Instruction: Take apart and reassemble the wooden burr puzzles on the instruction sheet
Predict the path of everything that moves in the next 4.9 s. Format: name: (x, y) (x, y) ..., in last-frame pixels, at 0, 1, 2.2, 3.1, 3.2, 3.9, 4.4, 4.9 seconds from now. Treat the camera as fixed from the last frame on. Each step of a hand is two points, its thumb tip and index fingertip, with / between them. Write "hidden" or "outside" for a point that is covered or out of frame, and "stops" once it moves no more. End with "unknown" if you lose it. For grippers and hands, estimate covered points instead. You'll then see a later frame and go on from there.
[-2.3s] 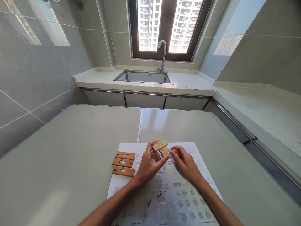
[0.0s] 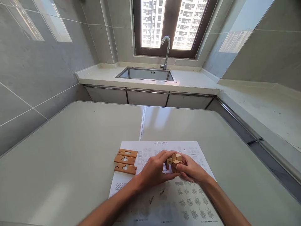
six-piece wooden burr puzzle: (174, 161) (173, 159) (191, 140) stops
flat wooden piece with oval slot: (127, 153) (127, 153) (127, 153) (127, 153) (127, 153) (158, 152) (164, 152) (155, 145)
flat wooden piece with side notch: (125, 159) (125, 159) (125, 159) (125, 159) (129, 159) (152, 156) (164, 157) (161, 155)
flat wooden piece with cross slot: (125, 168) (125, 168) (125, 168) (125, 168) (125, 168) (158, 165) (169, 167) (166, 164)
left hand: (179, 174)/(179, 154) (176, 169)/(174, 147) (172, 165)/(176, 160) (159, 166)/(163, 162) (146, 168)/(149, 156) (154, 166)/(152, 146) (160, 150)/(155, 150) (156, 144)/(156, 150)
right hand: (176, 166)/(171, 164) (177, 151)/(182, 163) (192, 144)/(195, 143) (179, 148)/(181, 152) (179, 149)/(180, 153) (178, 151)/(178, 155) (167, 168)/(172, 159) (167, 164)/(171, 166)

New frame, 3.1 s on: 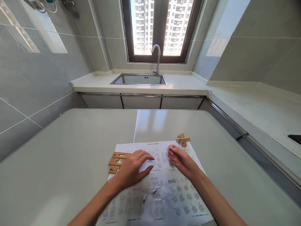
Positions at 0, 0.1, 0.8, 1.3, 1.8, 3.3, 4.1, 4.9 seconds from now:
flat wooden piece with oval slot: (122, 155) (122, 155) (148, 152) (155, 152) (145, 145) (153, 142) stops
flat wooden piece with side notch: (117, 162) (121, 161) (146, 157) (157, 158) (151, 156) stops
flat wooden piece with cross slot: (114, 169) (114, 169) (150, 165) (159, 166) (155, 162) (158, 147) (158, 149) (156, 149)
left hand: (152, 166)/(155, 162) (139, 169)/(142, 158) (148, 168)/(145, 148) (154, 151)/(149, 152) (148, 145)/(149, 151) (152, 154)/(155, 140) (148, 148)/(152, 142) (150, 151)/(155, 143)
right hand: (170, 147)/(172, 152) (170, 148)/(172, 152) (168, 150)/(170, 154) (160, 168)/(164, 159) (160, 164)/(164, 166) (165, 149)/(162, 151) (163, 150)/(163, 159) (161, 154)/(158, 157)

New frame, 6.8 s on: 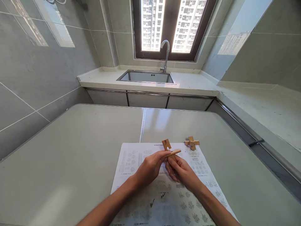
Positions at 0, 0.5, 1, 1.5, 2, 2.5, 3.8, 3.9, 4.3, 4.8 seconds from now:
flat wooden piece with oval slot: (172, 153) (173, 153) (170, 155) (166, 154) (158, 149) (162, 155) (160, 152) (160, 152) (161, 156) (160, 156)
flat wooden piece with side notch: (161, 157) (161, 157) (161, 157) (161, 157) (161, 157) (159, 161) (172, 150) (173, 150) (173, 152) (175, 152)
flat wooden piece with cross slot: (168, 148) (168, 148) (167, 151) (162, 150) (155, 145) (157, 148) (167, 150) (167, 151) stops
left hand: (166, 161)/(174, 152) (165, 162)/(176, 152) (164, 155)/(165, 146) (161, 149)/(164, 153) (153, 143)/(158, 146) (157, 146)/(162, 150) (164, 153)/(162, 150) (165, 155)/(163, 150) (166, 156)/(163, 151) (166, 157)/(161, 150)
right hand: (169, 157)/(170, 168) (169, 157)/(171, 168) (168, 160)/(167, 168) (165, 162)/(164, 167) (166, 161)/(165, 155) (166, 162)/(165, 158) (176, 152)/(178, 161) (177, 152)/(178, 162) (177, 153)/(179, 162) (179, 155)/(181, 162)

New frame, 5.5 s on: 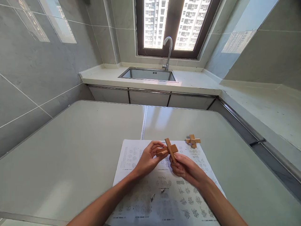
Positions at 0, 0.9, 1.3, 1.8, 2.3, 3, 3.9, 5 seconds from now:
flat wooden piece with oval slot: (162, 153) (164, 156) (165, 157) (167, 158) (167, 159) (166, 160) (166, 159) (178, 142)
flat wooden piece with side notch: (170, 150) (171, 153) (171, 153) (171, 152) (172, 150) (172, 153) (167, 156) (183, 140)
flat wooden piece with cross slot: (172, 149) (173, 152) (173, 151) (173, 150) (175, 149) (174, 151) (172, 154) (183, 141)
left hand: (168, 154)/(164, 147) (167, 163)/(171, 145) (168, 167)/(170, 145) (172, 171)/(169, 146) (173, 173)/(169, 146) (171, 174)/(168, 146) (170, 167)/(168, 147) (165, 150)/(163, 149)
right hand: (174, 154)/(177, 163) (176, 157)/(180, 165) (176, 155)/(180, 164) (177, 153)/(176, 160) (177, 152)/(177, 158) (177, 155)/(174, 159) (174, 161)/(179, 171) (179, 149)/(181, 153)

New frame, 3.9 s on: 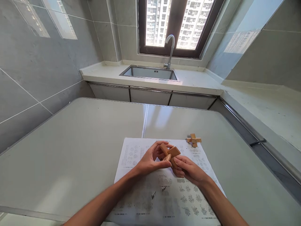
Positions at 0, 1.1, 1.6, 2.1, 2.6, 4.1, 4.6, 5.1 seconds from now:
flat wooden piece with oval slot: (167, 158) (180, 141) stops
flat wooden piece with side notch: (168, 154) (184, 139) stops
flat wooden piece with cross slot: (174, 152) (184, 139) stops
left hand: (172, 165)/(170, 146) (166, 148)/(165, 147) (165, 148)/(165, 149) stops
right hand: (175, 160)/(180, 169) (180, 147)/(182, 151) stops

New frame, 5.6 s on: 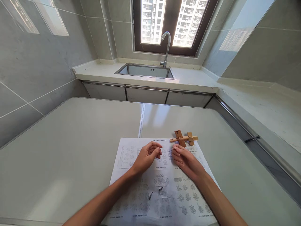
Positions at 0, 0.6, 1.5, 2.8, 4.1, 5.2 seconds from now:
six-piece wooden burr puzzle: (190, 139) (190, 139) (190, 139) (191, 138) (166, 158) (165, 156)
left hand: (162, 148)/(162, 150) (162, 148)/(162, 150) (161, 148)/(162, 149) (160, 149)/(161, 150) (173, 172)/(174, 152) (176, 170)/(168, 153)
right hand: (175, 147)/(178, 152) (176, 148)/(178, 151) (194, 141)/(195, 147) (199, 142)/(198, 137) (179, 156)/(178, 167) (166, 159)/(167, 157)

